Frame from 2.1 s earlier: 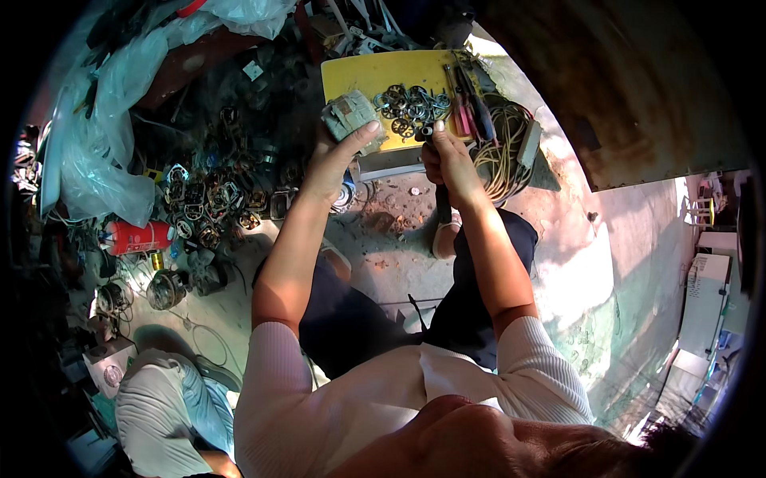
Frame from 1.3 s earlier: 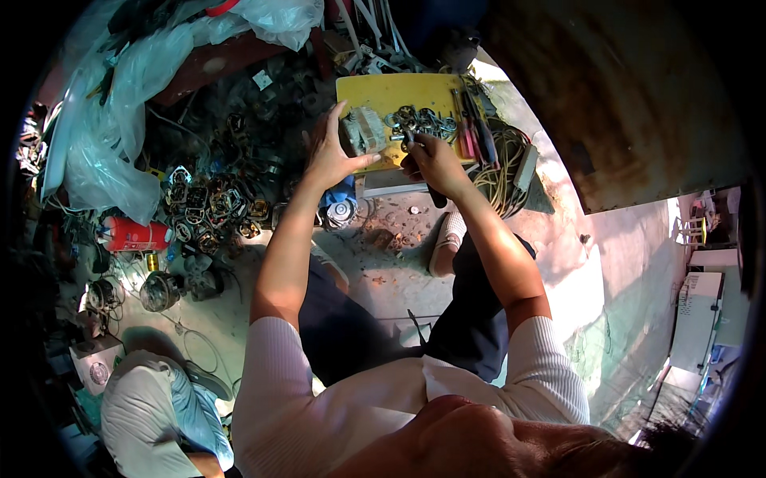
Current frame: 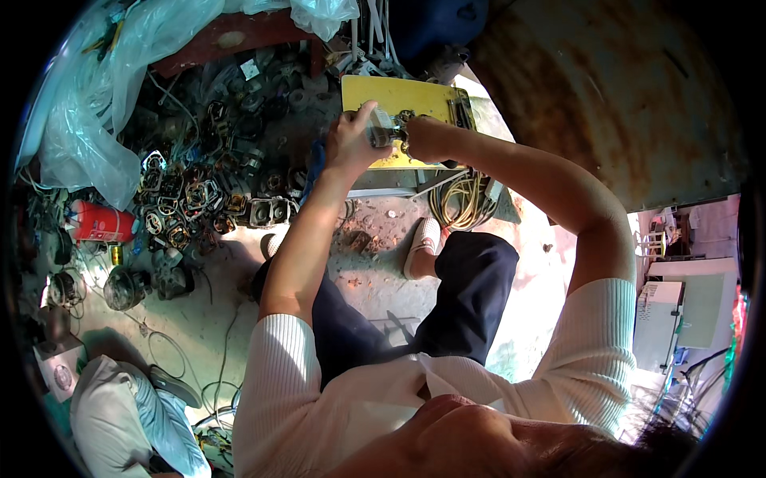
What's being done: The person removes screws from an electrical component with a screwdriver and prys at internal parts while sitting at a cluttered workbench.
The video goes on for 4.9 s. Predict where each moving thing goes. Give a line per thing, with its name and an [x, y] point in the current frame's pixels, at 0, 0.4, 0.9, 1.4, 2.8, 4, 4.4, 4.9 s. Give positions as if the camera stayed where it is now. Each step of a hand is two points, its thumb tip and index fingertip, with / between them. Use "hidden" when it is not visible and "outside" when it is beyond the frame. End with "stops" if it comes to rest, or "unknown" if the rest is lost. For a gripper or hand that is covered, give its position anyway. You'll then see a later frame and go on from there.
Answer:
grey metal motor housing: [378, 129] [401, 134] [397, 122] [401, 129] [433, 132] [415, 144] [407, 152] [403, 152]
black-handled ratchet wrench: [424, 146] [439, 153] [426, 150] [448, 147] [450, 167] [472, 158] [467, 164] [473, 174]
left hand: [387, 149]/[376, 102] [408, 153]/[395, 106] [406, 140]/[390, 97] [412, 150]/[400, 101] [435, 154]/[428, 103] [437, 166]/[398, 125] [433, 177]/[391, 128] [415, 181]/[387, 120]
right hand: [420, 151]/[424, 154] [436, 162]/[436, 162] [422, 150]/[432, 126] [435, 142]/[439, 155] [445, 171]/[461, 143] [458, 143]/[445, 133] [455, 152]/[438, 143] [455, 162]/[456, 169]

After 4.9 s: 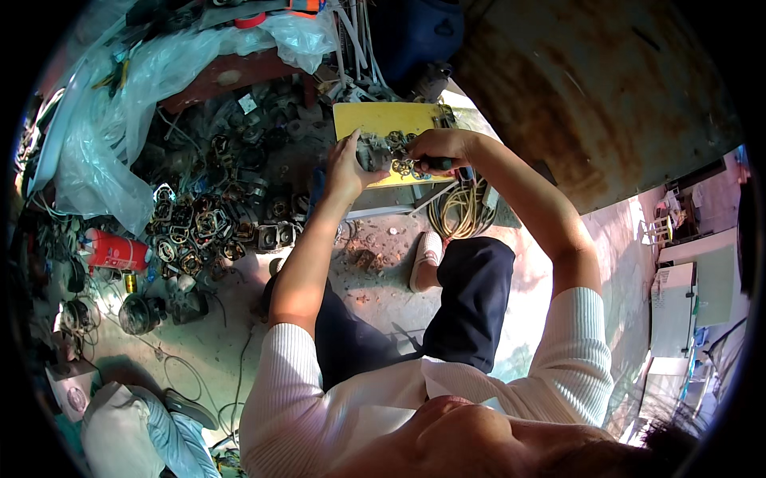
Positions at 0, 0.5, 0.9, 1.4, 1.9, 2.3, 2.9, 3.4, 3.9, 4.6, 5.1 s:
grey metal motor housing: [372, 153] [391, 151] [392, 150] [397, 140] [424, 143] [438, 163] [418, 149] [409, 153] [432, 153] [437, 128] [447, 141]
black-handled ratchet wrench: [426, 161] [430, 165] [427, 165] [426, 160] [453, 163] [468, 171] [447, 160] [439, 165] [455, 170] [451, 148] [481, 140]
left hand: [384, 175]/[358, 130] [397, 169]/[380, 126] [397, 169]/[381, 126] [402, 156]/[387, 117] [427, 164]/[412, 119] [455, 146]/[429, 124] [421, 125]/[409, 123] [411, 130]/[402, 129] [433, 131]/[422, 126] [437, 109]/[427, 108] [448, 120]/[436, 117]
right hand: [410, 154]/[411, 159] [416, 166]/[416, 170] [413, 160]/[411, 166] [425, 160]/[417, 156] [449, 164]/[441, 161] [469, 182]/[463, 180] [445, 162]/[438, 162] [436, 163]/[428, 160] [456, 164]/[448, 154] [448, 149]/[459, 129] [474, 135]/[475, 139]

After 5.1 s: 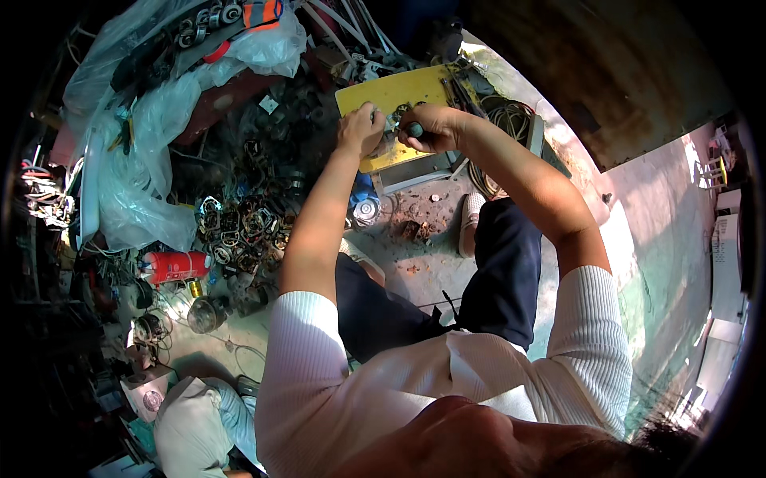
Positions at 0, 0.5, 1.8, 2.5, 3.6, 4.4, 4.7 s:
grey metal motor housing: [383, 135] [389, 127] [425, 102] [355, 109] [311, 147] [315, 130] [317, 137]
black-handled ratchet wrench: [408, 129] [409, 153] [440, 120] [409, 119] [384, 83] [383, 107] [390, 124]
left hand: [379, 111]/[373, 109] [384, 102]/[378, 99] [416, 68]/[400, 65] [366, 122]/[339, 92] [307, 167]/[283, 133] [316, 151]/[289, 125] [310, 152]/[283, 127]
right hand: [398, 125]/[400, 131] [412, 155]/[418, 123] [463, 108]/[467, 88] [375, 99]/[367, 95] [312, 115]/[313, 117] [329, 119]/[332, 117] [322, 136]/[321, 121]

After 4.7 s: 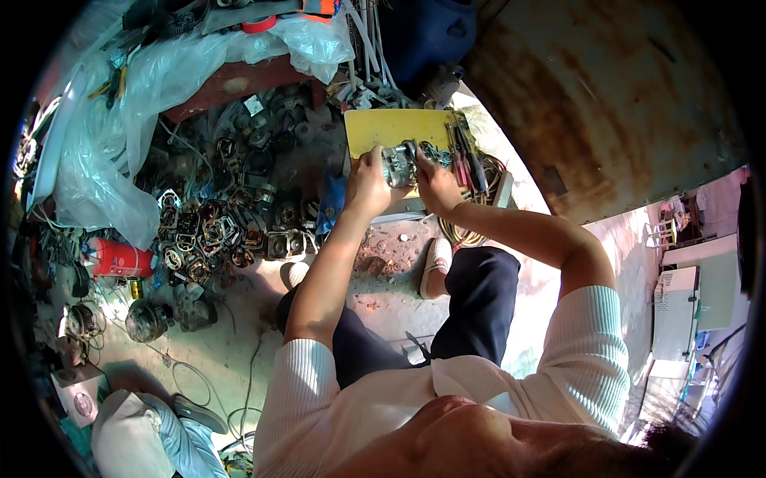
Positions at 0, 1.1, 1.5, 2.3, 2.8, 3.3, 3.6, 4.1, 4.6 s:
grey metal motor housing: [399, 166] [417, 167] [411, 167] [419, 156] [421, 162] [421, 162] [421, 162] [421, 162] [422, 153]
black-handled ratchet wrench: [420, 165] [421, 175] [450, 152] [423, 124] stops
pink-handled screwdriver: [458, 159] [458, 159] [458, 159] [458, 159] [458, 159] [466, 147] [486, 142] [450, 144] [435, 145]
left hand: [405, 183]/[381, 143] [443, 188]/[425, 141] [440, 186]/[421, 141] [471, 167]/[444, 123] [449, 154]/[439, 141] [463, 162]/[458, 149] [454, 171]/[450, 152] [458, 139]/[452, 131] [459, 127]/[448, 121]
right hand: [420, 169]/[417, 152] [451, 194]/[457, 166] [475, 162]/[478, 149] [517, 130]/[513, 126] [516, 156]/[517, 164] [514, 156]/[517, 164] [537, 150]/[539, 157] [528, 134]/[521, 136] [507, 125]/[499, 127]

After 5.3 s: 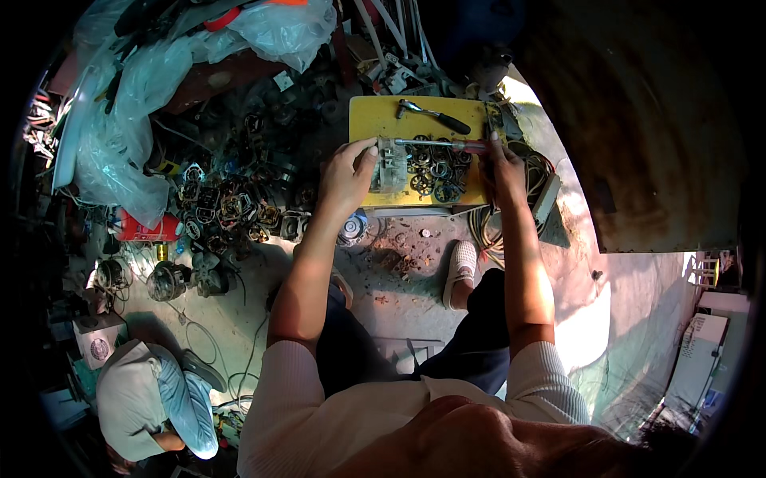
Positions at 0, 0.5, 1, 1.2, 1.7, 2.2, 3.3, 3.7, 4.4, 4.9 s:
grey metal motor housing: [390, 166] [384, 167] [377, 171] [369, 177] [367, 186] [368, 184] [369, 189] [370, 187] stops
pink-handled screwdriver: [449, 145] [440, 141] [425, 147] [406, 156] [388, 175] [384, 177] [389, 178] [390, 175] [400, 171] [401, 172]
left hand: [375, 148]/[371, 141] [368, 142]/[369, 141] [344, 154]/[346, 151] [320, 169]/[323, 166] [297, 195]/[301, 190] [300, 194]/[305, 188] [298, 194]/[304, 192] [299, 192]/[304, 190] [305, 187]/[309, 186] [305, 188]/[309, 189]
right hand: [494, 135]/[481, 147] [488, 139]/[481, 134] [475, 148]/[467, 142] [459, 156]/[453, 151] [441, 180]/[429, 174] [430, 182]/[424, 174] [433, 180]/[430, 168] [434, 179]/[430, 169] [445, 176]/[443, 162] [444, 179]/[442, 168]

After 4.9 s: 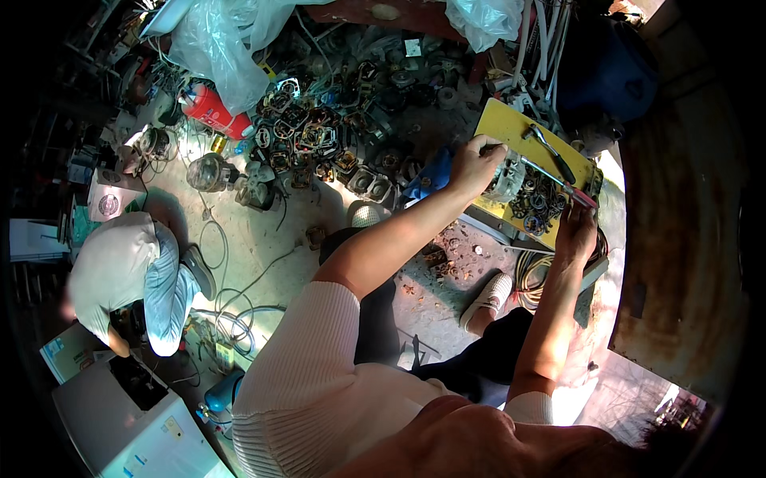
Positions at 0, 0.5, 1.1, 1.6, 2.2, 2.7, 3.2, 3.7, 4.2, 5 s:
grey metal motor housing: [507, 179] [505, 179] [508, 180] [507, 180] [508, 180] [506, 177] [499, 170] [499, 172] [499, 172] [491, 187]
left hand: [505, 148]/[502, 150] [503, 147]/[501, 150] [506, 148]/[503, 150] [504, 147]/[501, 150] [506, 147]/[503, 150] [504, 145]/[502, 146] [496, 139]/[494, 141] [497, 140]/[494, 142] [496, 139]/[494, 142] [487, 151]/[483, 149]

